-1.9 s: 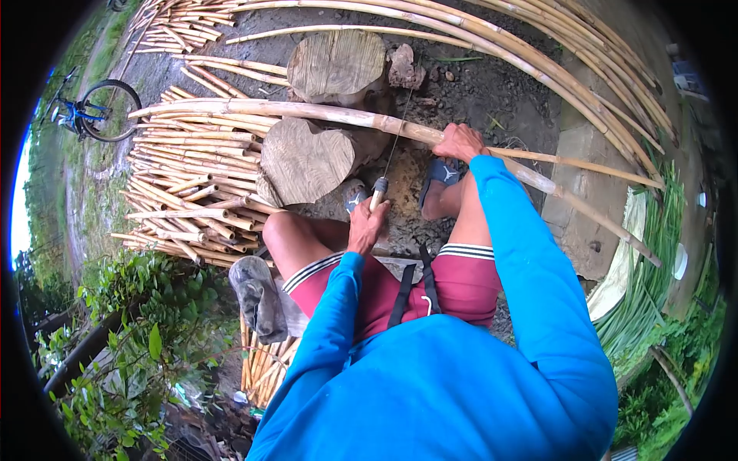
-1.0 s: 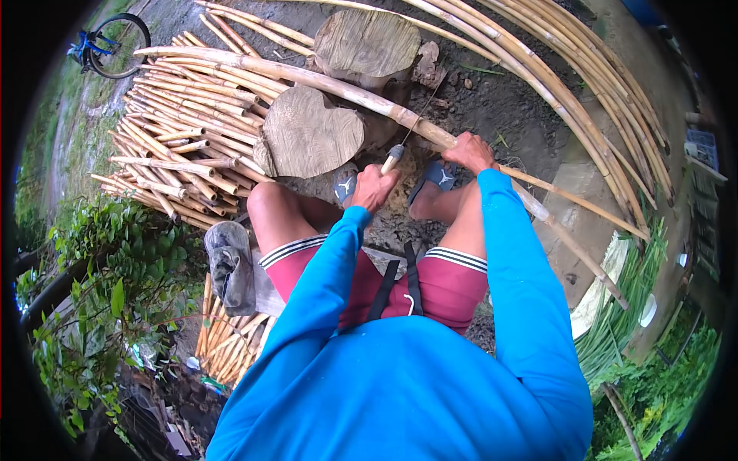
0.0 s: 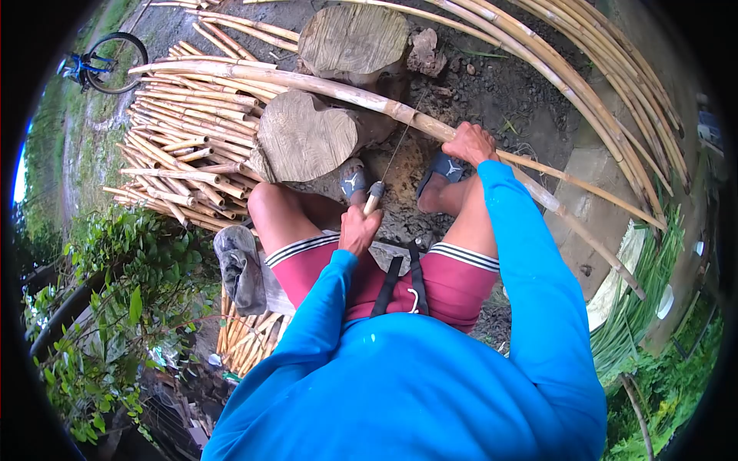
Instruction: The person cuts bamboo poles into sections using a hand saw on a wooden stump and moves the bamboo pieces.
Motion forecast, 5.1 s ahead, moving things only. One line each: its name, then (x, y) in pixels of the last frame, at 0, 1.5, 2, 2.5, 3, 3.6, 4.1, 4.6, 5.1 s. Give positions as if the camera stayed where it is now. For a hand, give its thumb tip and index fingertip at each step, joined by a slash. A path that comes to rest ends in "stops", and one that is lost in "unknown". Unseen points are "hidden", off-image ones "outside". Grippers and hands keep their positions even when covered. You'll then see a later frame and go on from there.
hand saw: (379, 186) (380, 173) (411, 120) (376, 182) (398, 140) (374, 185) (400, 141) (395, 144) (372, 192)
left hand: (378, 202)/(372, 203) (377, 200)/(376, 201) (405, 163)/(402, 174) (378, 199)/(378, 194) (392, 173)/(388, 175) (374, 209)/(373, 199) (398, 180)/(389, 184) (387, 182)/(391, 174) (371, 220)/(369, 214)

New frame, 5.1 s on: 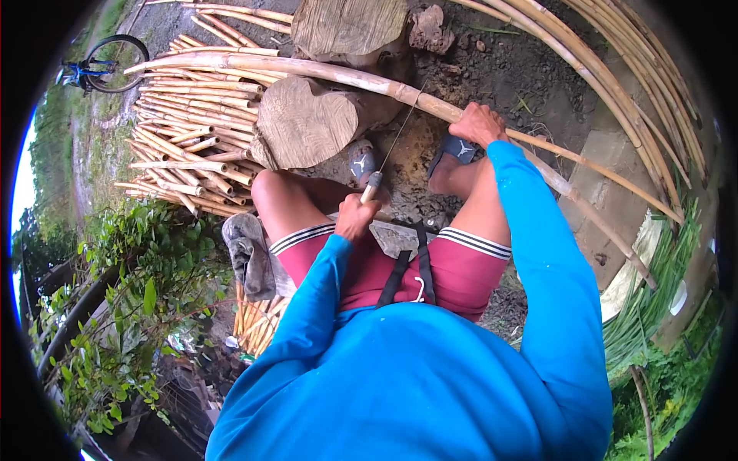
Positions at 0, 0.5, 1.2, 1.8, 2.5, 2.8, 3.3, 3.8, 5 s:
hand saw: (377, 176) (378, 173) (407, 120) (380, 177) (375, 185) (388, 159) (380, 173) (381, 169) (420, 110)
left hand: (376, 205)/(374, 198) (378, 194)/(369, 201) (400, 152)/(393, 159) (379, 200)/(380, 202) (379, 201)/(381, 194) (386, 191)/(384, 185) (381, 201)/(378, 205) (377, 201)/(375, 205) (417, 137)/(409, 149)

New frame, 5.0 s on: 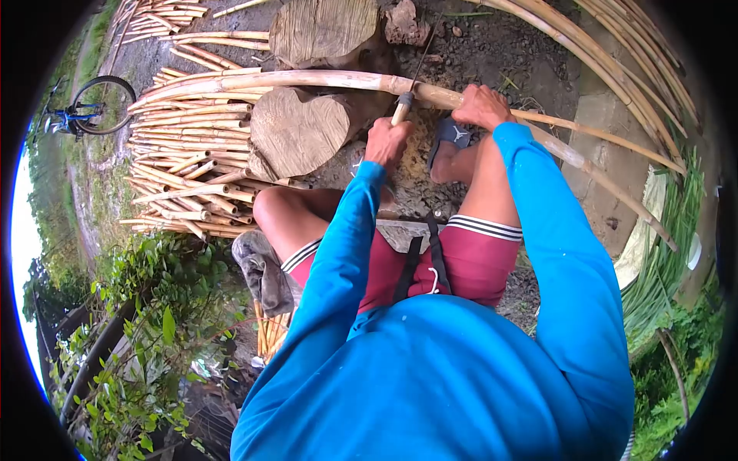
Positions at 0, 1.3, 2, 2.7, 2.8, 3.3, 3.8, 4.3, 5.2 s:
hand saw: (407, 99) (417, 100) (408, 118) (374, 182) (305, 187) (223, 199) (218, 206) (232, 183) (242, 141)
bamboo pole section with grey end: (548, 142) (553, 145) (562, 154) (554, 124) (559, 122) (563, 139) hidden (36, 215) (163, 184)
pale bamboo pole section: (274, 78) (285, 75) (297, 71) (288, 69) stops
left hand: (409, 126)/(403, 140) (418, 129)/(410, 136) (408, 155)/(399, 157) (374, 221)/(366, 215) (324, 212)/(325, 211) (253, 205)/(255, 209) (246, 210)/(250, 213) (262, 201)/(267, 199) (274, 174)/(280, 145)
right hand: (464, 115)/(470, 104) (461, 120)/(470, 107) (460, 124)/(468, 112) (473, 106)/(488, 95) (488, 107)/(505, 98) (523, 138)/(533, 131) unknown

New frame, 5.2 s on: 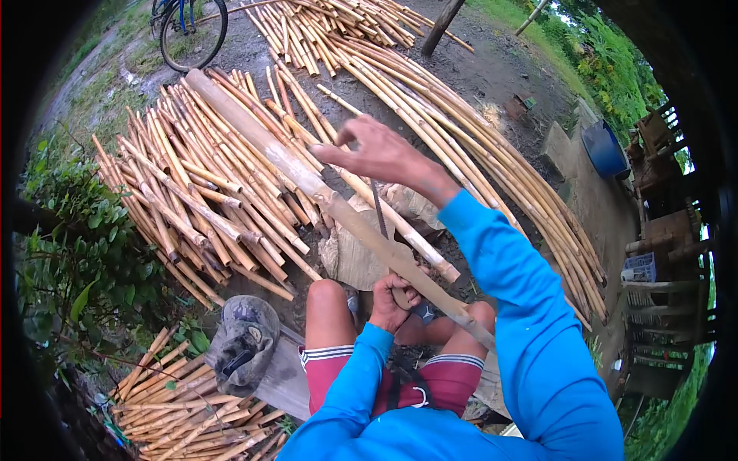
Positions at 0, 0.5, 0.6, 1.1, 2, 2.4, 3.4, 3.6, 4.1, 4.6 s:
hand saw: (385, 240) (335, 232) (321, 206) (274, 234) (366, 210) (382, 237) (342, 194) (322, 193) (228, 383) outside
bamboo pole section with grey end: (337, 207) (352, 228) (357, 214) (365, 178) (379, 182) (365, 197) (283, 93) (264, 72) (125, 302) (213, 421)
pale bamboo pole section: (362, 190) (362, 190) (362, 190) (362, 190) (371, 198) (357, 196) hidden hidden (137, 351) (221, 442)
left hand: (401, 282)/(414, 266) (347, 231)/(356, 219) (332, 215)/(342, 204) (306, 253)/(306, 243) (371, 238)/(373, 236) (398, 268)/(397, 263) (369, 261)/(373, 246) (371, 283)/(372, 278) (332, 386)/(321, 363) outside/(200, 454)
right hand: (321, 156)/(351, 149) (473, 331)/(481, 320) (452, 326)/(455, 318) (408, 235)/(416, 216) (475, 296)/(471, 303) (469, 367)/(487, 342) (447, 325)/(457, 292) (432, 309)/(439, 281) (415, 304)/(417, 274) (321, 442)/(293, 425)

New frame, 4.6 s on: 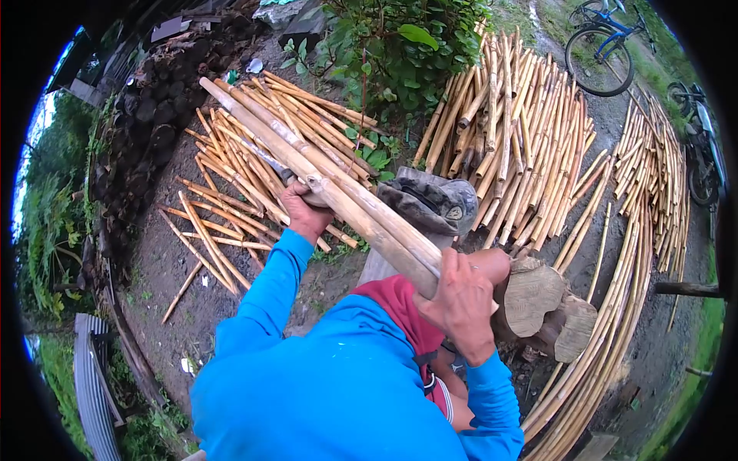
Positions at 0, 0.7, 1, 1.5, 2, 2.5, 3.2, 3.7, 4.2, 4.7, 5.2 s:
hand saw: (280, 171) (262, 178) (318, 164) (425, 222) (414, 235) (475, 215) stops
bamboo pole section with grey end: (340, 179) (308, 151) (308, 151) (308, 151) hidden hidden hidden hidden hidden hidden hidden
pale bamboo pole section: (323, 188) (300, 155) (300, 155) (300, 155) hidden hidden hidden hidden hidden hidden hidden
left hand: (304, 187)/(319, 163) (275, 180)/(279, 181) (341, 181)/(339, 186) (431, 241)/(423, 231) (414, 268)/(404, 256) (532, 314)/(533, 305) (533, 330)/(542, 320) (540, 332)/(548, 323) (524, 334)/(526, 305) (516, 342)/(527, 307) (507, 334)/(514, 306)
right hand: (422, 292)/(447, 262) (361, 271)/(365, 254) (472, 325)/(470, 324) (486, 408)/(486, 409) (474, 421)/(480, 425) (488, 410)/(491, 414) (495, 409)/(501, 412) (481, 401)/(476, 409) (504, 433)/(491, 432) outside outside/(540, 460)

